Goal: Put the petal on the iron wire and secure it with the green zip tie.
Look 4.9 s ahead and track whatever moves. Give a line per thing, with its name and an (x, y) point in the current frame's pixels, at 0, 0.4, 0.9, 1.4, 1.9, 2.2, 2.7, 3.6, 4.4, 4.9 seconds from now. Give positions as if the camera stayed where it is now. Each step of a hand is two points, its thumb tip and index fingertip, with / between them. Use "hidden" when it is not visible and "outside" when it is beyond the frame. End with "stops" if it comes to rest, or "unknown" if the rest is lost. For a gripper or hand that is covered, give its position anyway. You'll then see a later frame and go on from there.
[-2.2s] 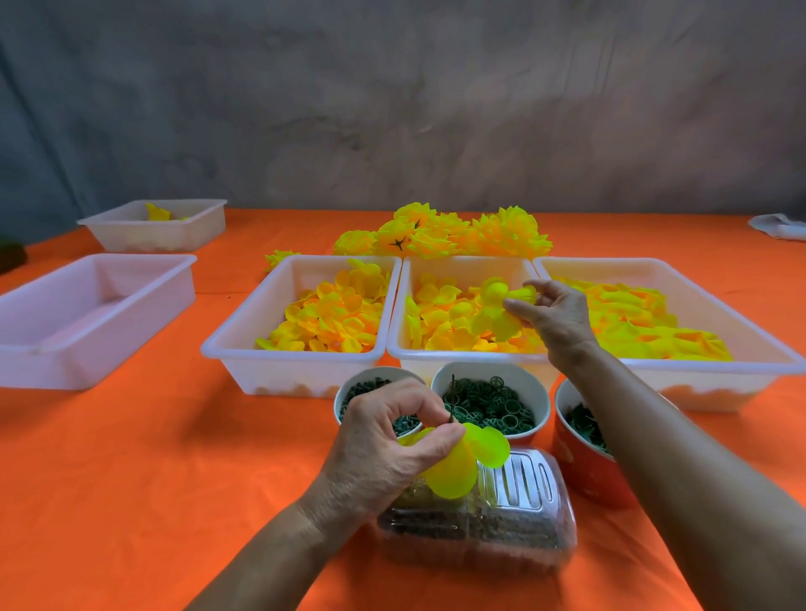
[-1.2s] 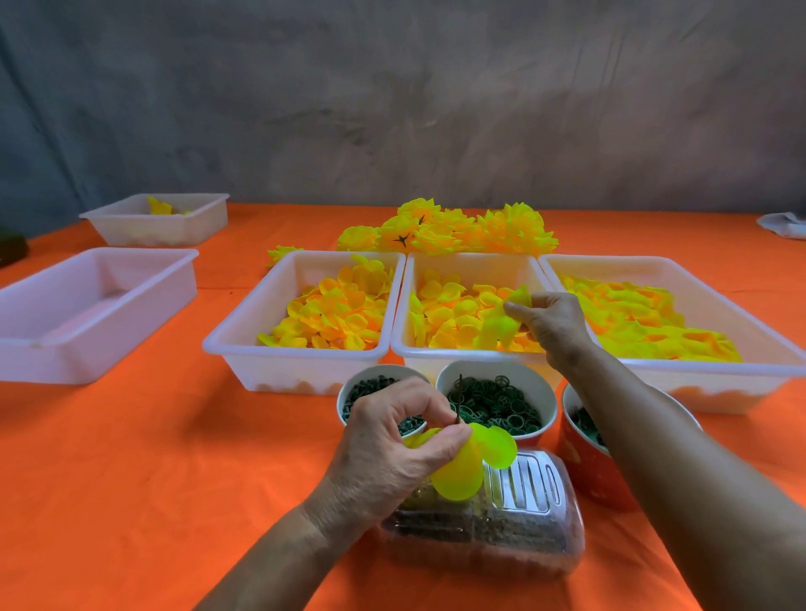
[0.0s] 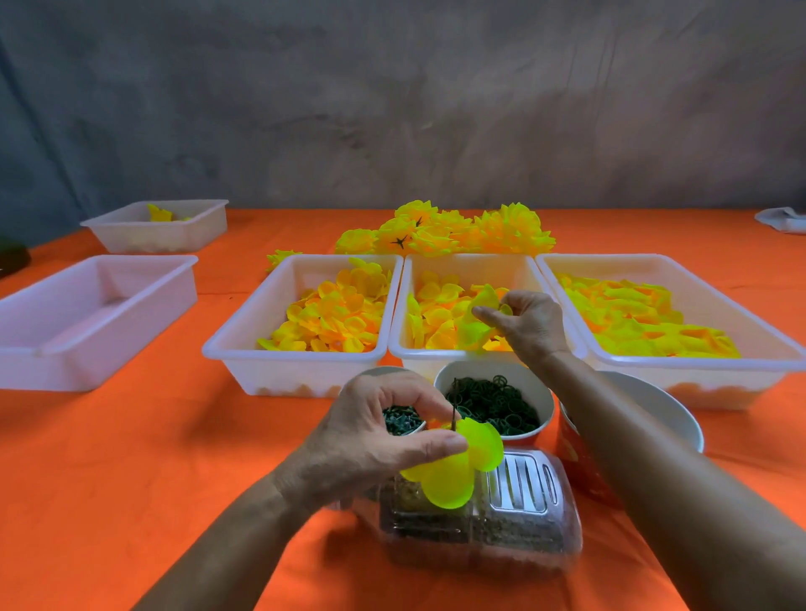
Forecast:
yellow rounded fabric petal: (481, 319) (475, 326) (494, 315) (498, 308) (469, 304) (468, 304) (464, 331) (451, 376) (453, 384) (454, 391)
left hand: (463, 436)/(453, 425) (456, 285)/(449, 268) (407, 312)/(416, 307) (437, 293)/(428, 290) (467, 290)/(466, 288) (464, 285)/(467, 281) (455, 322)/(463, 313) (457, 375)/(453, 365) (458, 385)/(461, 371) (446, 373)/(450, 379)
right hand: (471, 309)/(509, 322) (456, 321)/(480, 321) (495, 295)/(510, 299) (515, 285)/(525, 276) (490, 273)/(493, 253) (479, 290)/(480, 258) (487, 326)/(464, 279) (458, 379)/(443, 335) (467, 390)/(438, 347) (455, 379)/(438, 355)

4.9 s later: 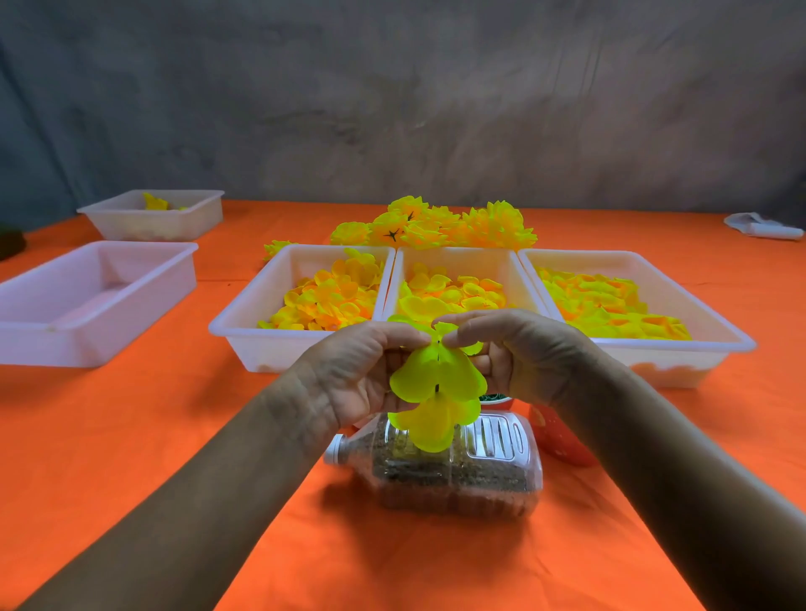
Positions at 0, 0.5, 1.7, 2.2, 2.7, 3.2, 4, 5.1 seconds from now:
yellow rounded fabric petal: (438, 357) (435, 365) (435, 387) (434, 388) (434, 392) (432, 393) (433, 399) (436, 403)
left hand: (432, 342)/(435, 345) (433, 348)/(435, 351) (432, 376)/(432, 371) (429, 380)/(432, 374) (429, 388)/(434, 378) (432, 388)/(435, 384) (430, 388)/(421, 388) (438, 355)/(432, 366)
right hand: (439, 347)/(426, 327) (437, 360)/(426, 338) (437, 383)/(438, 353) (437, 385)/(432, 353) (439, 400)/(432, 361) (437, 388)/(435, 362) (439, 397)/(441, 369) (437, 395)/(443, 369)

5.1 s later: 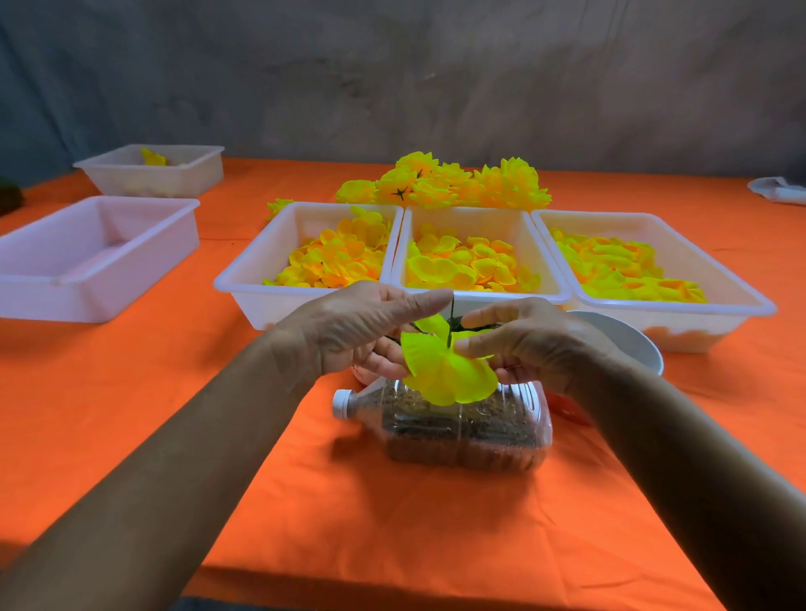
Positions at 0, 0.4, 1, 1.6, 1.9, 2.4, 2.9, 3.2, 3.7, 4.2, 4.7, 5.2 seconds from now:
left hand: (453, 308)/(444, 323) (427, 358)/(431, 337) (433, 348)/(433, 328) (434, 339)/(433, 328) (433, 346)/(434, 329) (433, 357)/(426, 334) (461, 349)/(456, 338) (460, 353)/(454, 346) (465, 352)/(452, 348) stops
right hand: (448, 351)/(454, 326) (448, 353)/(454, 326) (450, 353)/(457, 327) (465, 349)/(460, 317) (466, 346)/(464, 319) (464, 358)/(463, 327) (464, 354)/(466, 326) (465, 354)/(466, 325) (596, 273)/(590, 268) (611, 296)/(610, 295) (620, 277)/(623, 282) (613, 252)/(617, 251)

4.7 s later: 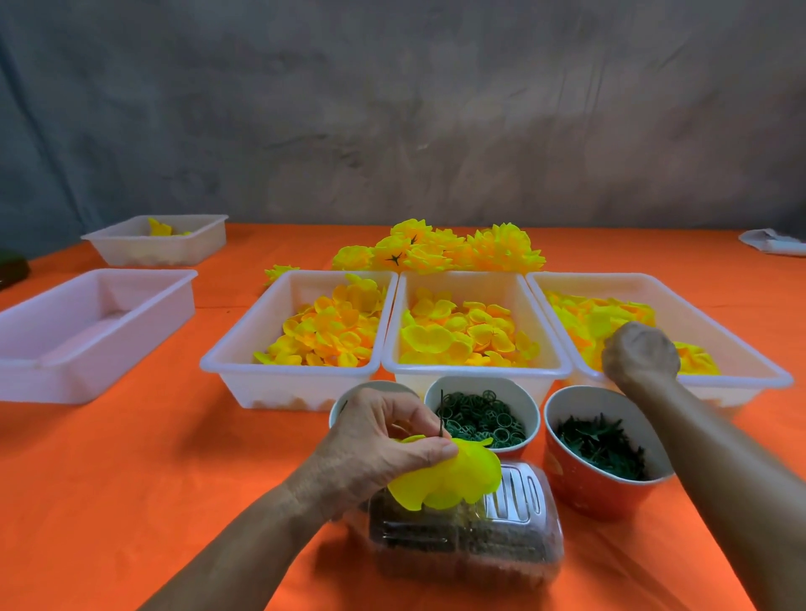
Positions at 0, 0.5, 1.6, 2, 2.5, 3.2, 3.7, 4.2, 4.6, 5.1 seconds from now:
yellow pointed fabric petal: hidden (622, 307) (587, 311) (521, 323) (484, 351) (478, 370) (442, 383) (441, 391) (436, 389) (442, 385)
right hand: (622, 345)/(626, 349) (611, 321)/(615, 320) (575, 303)/(580, 304) (511, 337)/(512, 319) (525, 332)/(520, 348) (470, 382)/(462, 377) (441, 396)/(429, 400) (446, 407)/(429, 396) (441, 399)/(433, 390) (441, 402)/(434, 395)

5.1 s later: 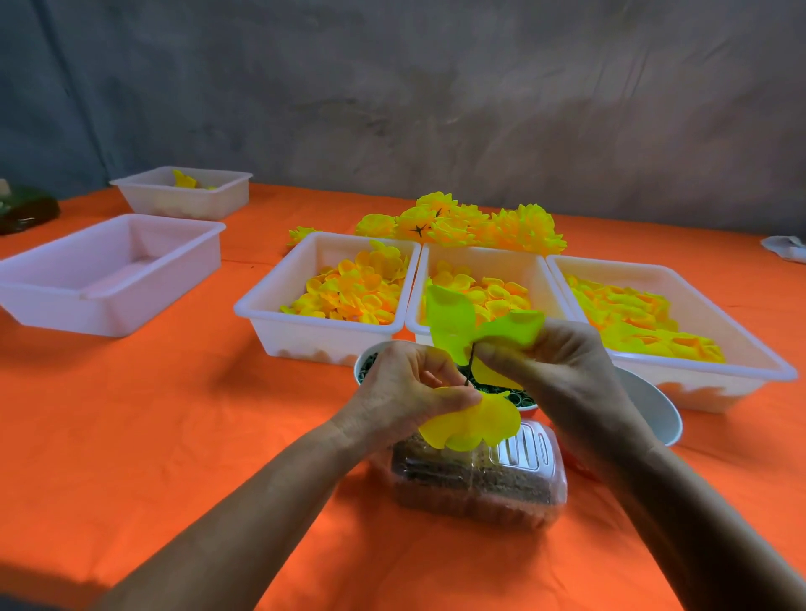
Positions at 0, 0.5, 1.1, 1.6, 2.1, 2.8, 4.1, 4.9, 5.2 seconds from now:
yellow pointed fabric petal: (477, 336) (474, 340) (473, 340) (477, 340) (477, 343) (478, 365) (477, 373) (473, 387) (470, 394)
left hand: (482, 395)/(471, 395) (483, 396)/(472, 394) (462, 351)/(448, 303) (462, 339)/(455, 326) (466, 343)/(468, 335) (469, 349)/(456, 345) (453, 352)/(452, 350) (438, 369)/(442, 357) (442, 359)/(443, 365)

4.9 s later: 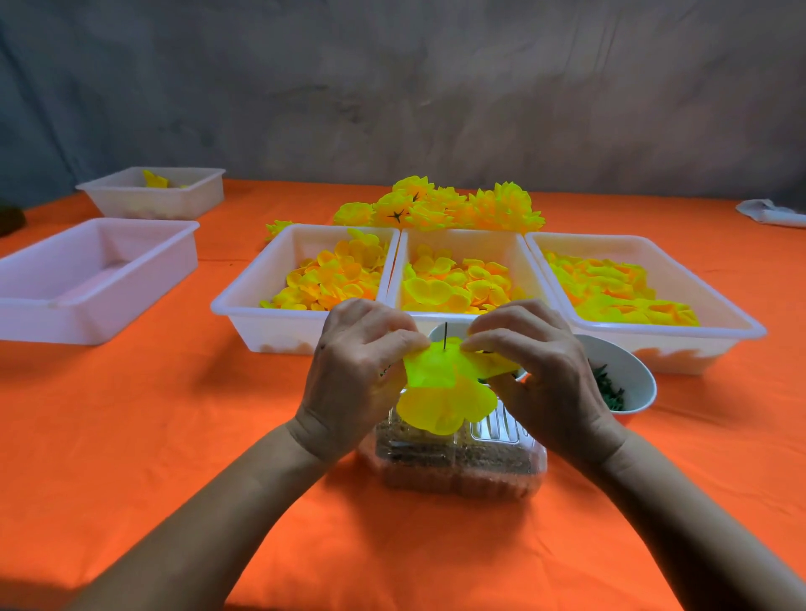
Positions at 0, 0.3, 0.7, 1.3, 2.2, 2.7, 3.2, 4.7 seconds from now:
yellow pointed fabric petal: (450, 365) (446, 372) (445, 378) (447, 377) (445, 382) (445, 387) (451, 390) (453, 391)
left hand: (415, 351)/(418, 339) (416, 340)/(418, 346) (425, 348)/(424, 351) (424, 347)/(425, 357) (421, 351)/(423, 363) (455, 352)/(436, 381) (462, 370)/(449, 369) (461, 367)/(442, 370)
right hand: (469, 355)/(465, 344) (469, 357)/(459, 346) (462, 361)/(455, 359) (456, 352)/(448, 358) (448, 364)/(447, 368) (469, 379)/(450, 375) (561, 292)/(552, 288) (612, 263)/(619, 254)

